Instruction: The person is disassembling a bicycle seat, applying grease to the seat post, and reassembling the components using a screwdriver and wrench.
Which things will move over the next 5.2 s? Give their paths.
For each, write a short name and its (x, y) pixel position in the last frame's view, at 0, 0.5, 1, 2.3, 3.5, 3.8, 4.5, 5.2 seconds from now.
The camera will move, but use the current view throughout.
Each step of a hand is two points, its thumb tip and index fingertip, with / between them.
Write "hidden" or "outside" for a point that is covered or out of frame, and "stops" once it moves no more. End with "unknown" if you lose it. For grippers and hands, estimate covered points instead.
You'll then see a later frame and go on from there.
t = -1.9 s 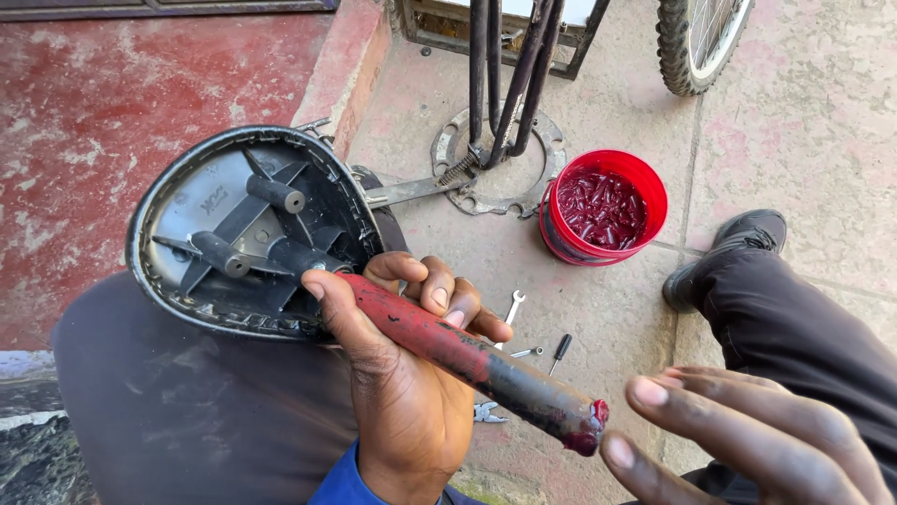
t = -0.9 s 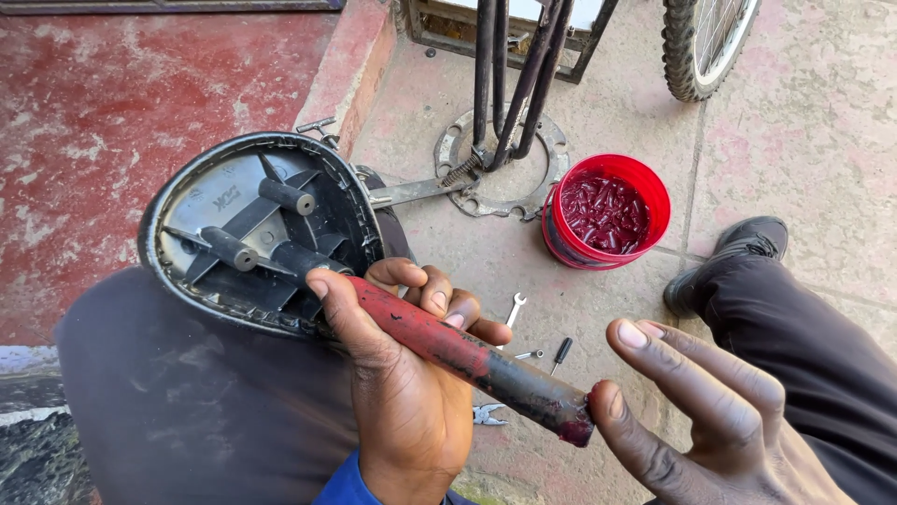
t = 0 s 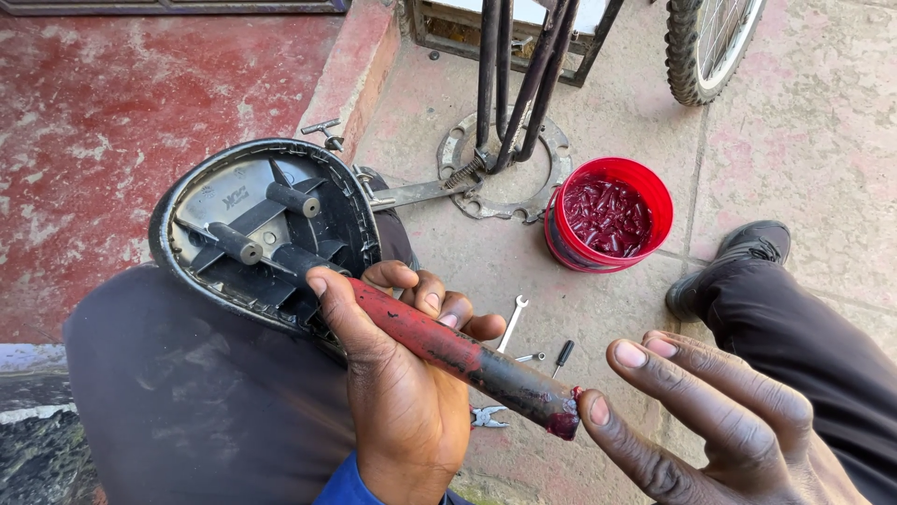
black bicycle saddle with red seat post: (318, 272) (320, 273) (325, 277) (410, 216) (351, 247) (349, 246) (341, 247) (321, 246)
left hand: (304, 286)/(399, 284) (308, 281)/(400, 285) (313, 278)/(403, 287) (473, 269)/(495, 281) (384, 255)/(425, 288) (382, 254)/(424, 285) (372, 255)/(417, 288) (346, 256)/(399, 281)
right hand: (590, 414)/(575, 415) (603, 421)/(576, 414) (599, 441)/(612, 425) (729, 328)/(718, 296) (577, 438)/(581, 445) (583, 435)/(594, 436) (612, 423)/(623, 356) (571, 420)/(559, 422)

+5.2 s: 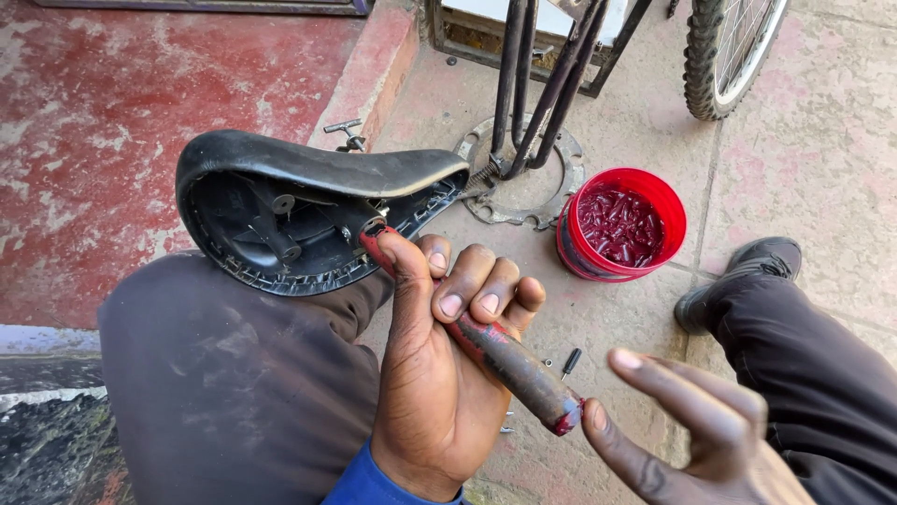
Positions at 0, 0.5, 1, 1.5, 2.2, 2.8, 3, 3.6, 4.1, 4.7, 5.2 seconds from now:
black bicycle saddle with red seat post: (362, 234) (363, 234) (393, 208) (434, 243) (445, 265) (433, 263) (430, 265) (433, 270) (443, 277) (431, 273) (426, 272)
left hand: (384, 245)/(435, 273) (389, 245)/(434, 273) (428, 253)/(472, 289) (517, 272)/(556, 279) (500, 273)/(556, 281) (478, 267)/(532, 273) (473, 263)/(525, 272) (481, 269)/(530, 277) (495, 280)/(544, 285) (474, 269)/(529, 277) (466, 266)/(521, 273)
right hand: (589, 420)/(579, 420) (607, 438)/(633, 362) (655, 380)/(597, 354) (787, 322)/(717, 306) (739, 332)/(707, 294) (689, 357)/(695, 291) (691, 386)/(721, 294) (765, 295)/(665, 296) (703, 314)/(628, 293) (685, 341)/(651, 305) (676, 350)/(668, 304)

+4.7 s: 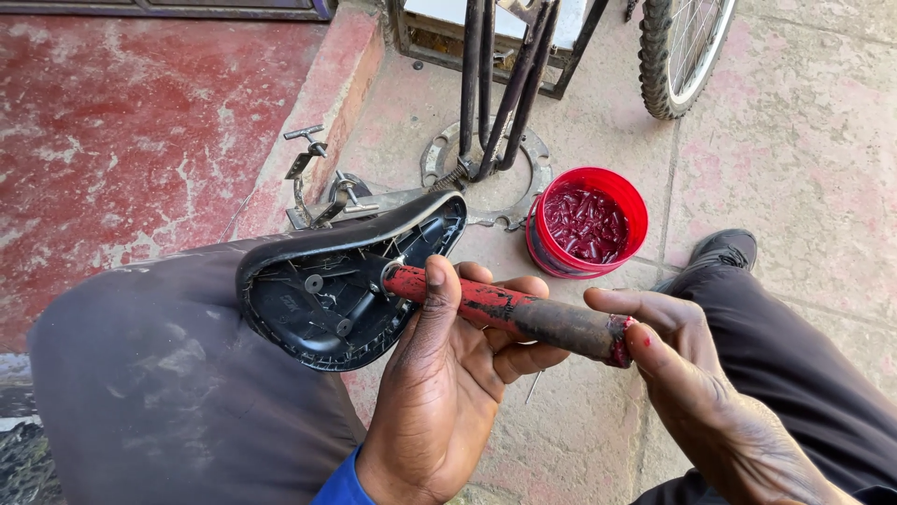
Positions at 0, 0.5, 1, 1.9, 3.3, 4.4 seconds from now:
black bicycle saddle with red seat post: (381, 279) (377, 278) (380, 277) (388, 253) (392, 286) (421, 302)
left hand: (425, 273)/(481, 280) (418, 271)/(474, 275) (422, 269)/(478, 272) (467, 288)/(461, 267) (466, 308)/(465, 363) (488, 328)/(493, 383)
right hand: (639, 336)/(608, 301) (631, 345)/(624, 300) (645, 354)/(680, 314) (720, 436)/(704, 415) (826, 407)/(586, 403) (678, 349)/(700, 422)

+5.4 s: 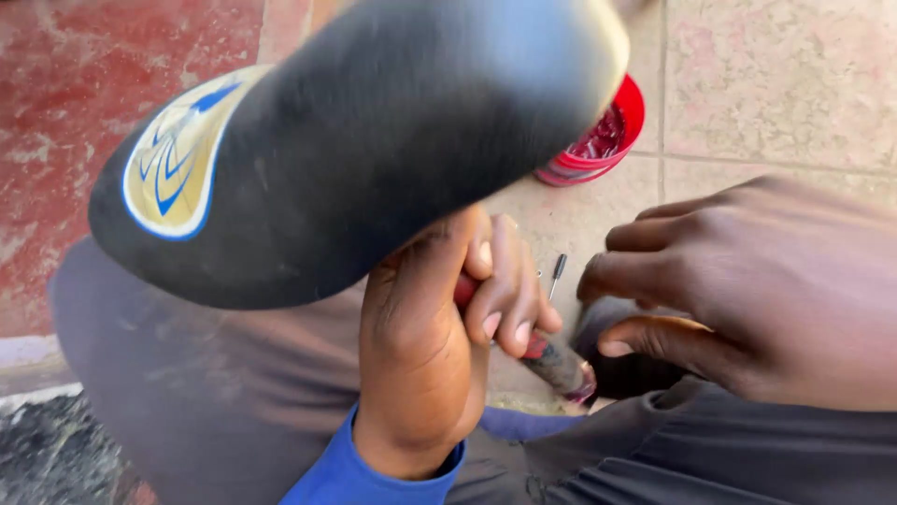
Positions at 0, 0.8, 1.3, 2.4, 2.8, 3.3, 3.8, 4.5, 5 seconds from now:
black bicycle saddle with red seat post: (364, 161) (370, 88) (450, 87) (448, 118) (445, 126) (425, 129) (440, 134) (451, 139) (452, 142)
silver open-end wrench: hidden (497, 261) (497, 261) (493, 267) (538, 238) (522, 313) (539, 284) (540, 300) (609, 199)
red-handled pliers: (484, 335) (484, 335) (484, 335) (484, 335) (484, 335) (472, 344) (515, 255) (530, 223) (530, 223)
left hand: (458, 210)/(470, 271) (496, 73)/(509, 167) (500, 101)/(508, 122) (490, 127)/(497, 145) (484, 136)/(493, 154) (469, 139)/(475, 154) (482, 141)/(491, 158) (494, 150)/(501, 166) (497, 151)/(504, 166)
right hand: (606, 335)/(609, 312) (654, 212)/(645, 187) (624, 196)/(604, 187) (517, 277)/(515, 268) (551, 263)/(544, 254) (506, 363)/(487, 361) (549, 297)/(538, 286) (550, 311)/(539, 300) (596, 210)/(591, 205)

